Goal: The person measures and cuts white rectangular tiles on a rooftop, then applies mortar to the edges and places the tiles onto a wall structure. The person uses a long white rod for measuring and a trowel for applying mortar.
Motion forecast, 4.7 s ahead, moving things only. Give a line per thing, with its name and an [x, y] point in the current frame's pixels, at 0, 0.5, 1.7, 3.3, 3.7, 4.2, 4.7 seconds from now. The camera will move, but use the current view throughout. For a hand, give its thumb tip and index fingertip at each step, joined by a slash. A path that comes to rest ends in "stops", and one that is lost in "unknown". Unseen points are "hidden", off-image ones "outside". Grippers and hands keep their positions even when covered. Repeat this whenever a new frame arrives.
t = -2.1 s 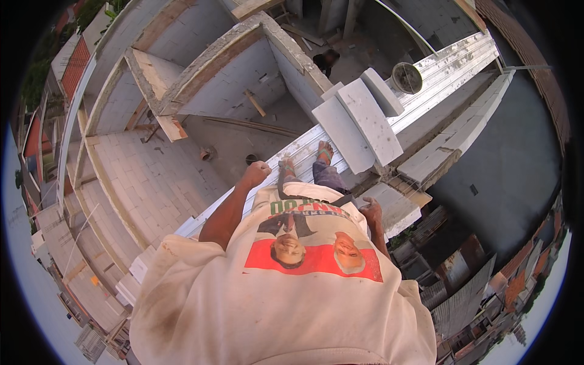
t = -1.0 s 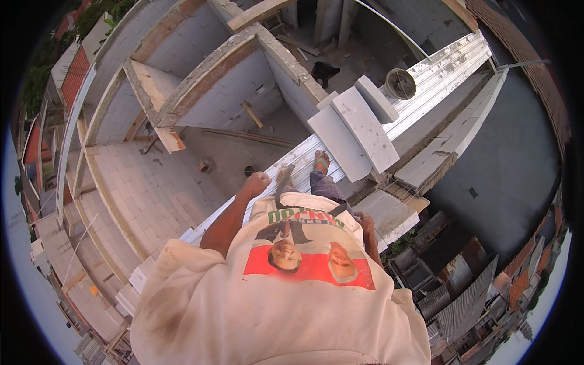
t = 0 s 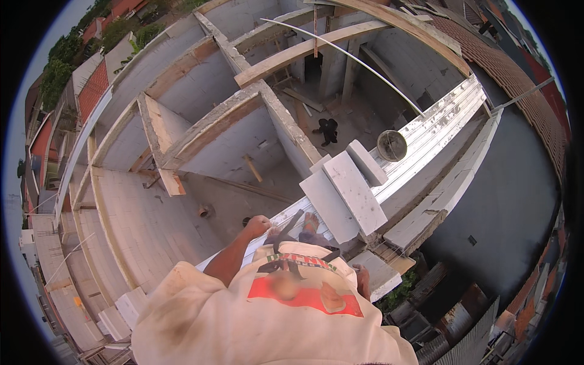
long white rod: [351, 55] [351, 55] [351, 55] [351, 55] [351, 55] [389, 85] [373, 74]
left hand: [270, 225]/[268, 224] [275, 229]/[272, 228] [263, 237]/[264, 238] [364, 166]/[351, 165] [369, 172]/[352, 164] [370, 172]/[357, 163] [371, 173]/[357, 166]
right hand: [346, 271]/[354, 266] [366, 265]/[368, 256] [344, 286]/[355, 277] [425, 186]/[425, 183] [422, 138]/[422, 134] [419, 120]/[418, 113] [418, 119]/[417, 116]

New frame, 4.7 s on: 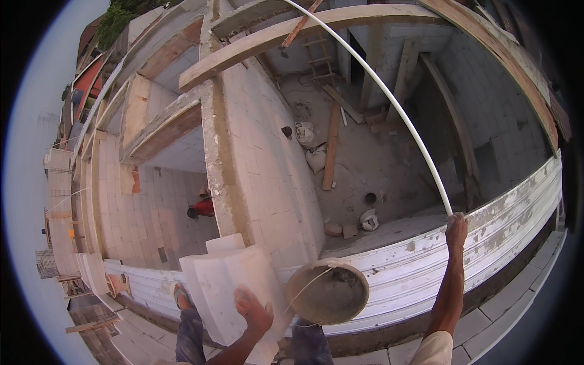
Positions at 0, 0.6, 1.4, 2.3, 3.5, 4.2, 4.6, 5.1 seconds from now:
long white rod: [388, 95] [301, 61] [65, 239] [96, 271] [81, 275] [86, 277] [95, 271] [107, 266]
left hand: [268, 306]/[239, 290] [260, 306]/[241, 282] [48, 211]/[59, 207] [115, 288]/[121, 288] [107, 331]/[113, 331] [102, 328]/[111, 331] [117, 334]/[124, 336] [121, 335]/[129, 339]
right hand: [446, 223]/[448, 216] [390, 296]/[398, 291] outside [83, 327]/[90, 330] [81, 281]/[82, 282] [87, 282]/[86, 282] [97, 275]/[96, 275] [108, 267]/[107, 268]

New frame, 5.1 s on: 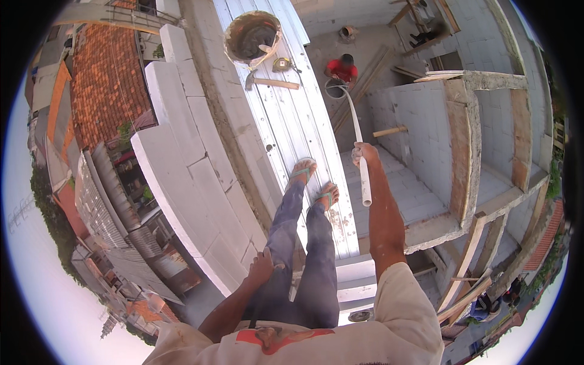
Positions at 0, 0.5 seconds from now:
long white rod: [358, 135] [388, 185]
left hand: [283, 265]/[265, 248] [310, 222]/[296, 202]
right hand: [355, 140]/[358, 145] [392, 201]/[390, 204]

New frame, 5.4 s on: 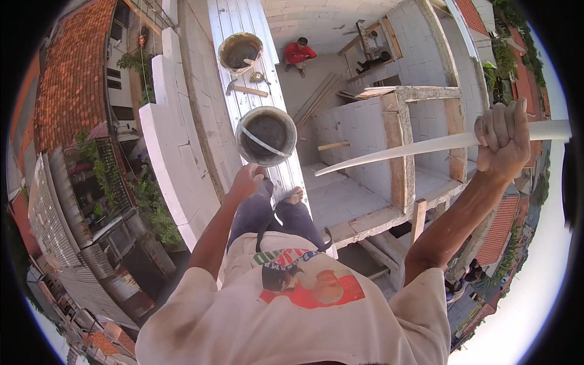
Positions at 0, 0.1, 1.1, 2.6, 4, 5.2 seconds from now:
long white rod: [438, 144] [456, 158] [368, 189] [301, 174] stops
white rectangular block: [159, 155] [159, 155] [159, 155] [159, 155] [170, 161] [89, 241]
left hand: [261, 173]/[256, 162] [263, 177]/[259, 166] [261, 218]/[254, 202] [199, 206]/[177, 205] [200, 221]/[182, 230] [201, 222]/[181, 232]
right hand: [524, 101]/[516, 132] [516, 119]/[507, 146] [355, 193]/[353, 198] [323, 150]/[325, 145] [175, 168]/[166, 178] [96, 215]/[66, 210]

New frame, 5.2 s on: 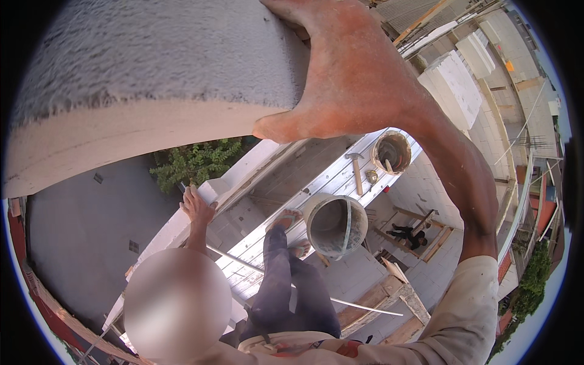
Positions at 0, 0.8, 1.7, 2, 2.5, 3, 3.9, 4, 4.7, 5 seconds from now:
white rectangular block: [169, 87] [234, 257] [432, 233] [410, 256] [360, 246] [352, 246] [360, 236] [362, 235] [350, 233] [356, 233]
left hand: [215, 204]/[192, 185] [218, 198]/[196, 184] [430, 186]/[430, 183] [428, 201]/[427, 211] [384, 207]/[381, 219] [372, 210]/[369, 218] [346, 233]/[338, 225] [349, 234]/[341, 226] [223, 209]/[198, 189] [218, 218]/[194, 194]
right hand: [272, 121]/[254, 16] [296, 257]/[280, 205] [400, 266]/[417, 257] [375, 266]/[389, 267] [338, 249]/[347, 250] [330, 246]/[340, 248] [355, 252]/[385, 243] [356, 252]/[386, 242] [360, 249]/[388, 243] [361, 251]/[391, 241]

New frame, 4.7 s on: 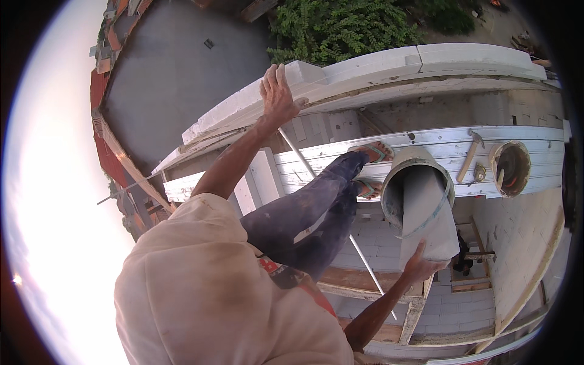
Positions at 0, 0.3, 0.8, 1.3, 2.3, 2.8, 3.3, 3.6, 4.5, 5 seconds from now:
white rectangular block: [427, 214] [433, 219] [428, 220] [425, 219] [427, 217] [430, 218] [430, 231] [412, 243] [438, 234] [437, 237]
white rectangular block: [254, 99] [254, 99] [254, 99] [260, 96] [281, 59] outside [523, 157] [489, 297] [377, 296] [375, 275]
left hand: [308, 100]/[287, 67] [299, 108]/[282, 71] [302, 96]/[289, 56] [272, 105]/[267, 72] [257, 84]/[248, 59] [248, 20]/outside [465, 233]/[511, 124] [435, 283]/[492, 251] [384, 290]/[417, 311] [386, 267]/[420, 287]
right hand: [423, 240]/[449, 257] [422, 243]/[454, 259] [423, 243]/[451, 255] [428, 242]/[454, 256] [428, 242]/[454, 253] [423, 236]/[450, 246] [421, 237]/[447, 245] [419, 237]/[448, 242] [414, 240]/[446, 243] [415, 246]/[445, 249]

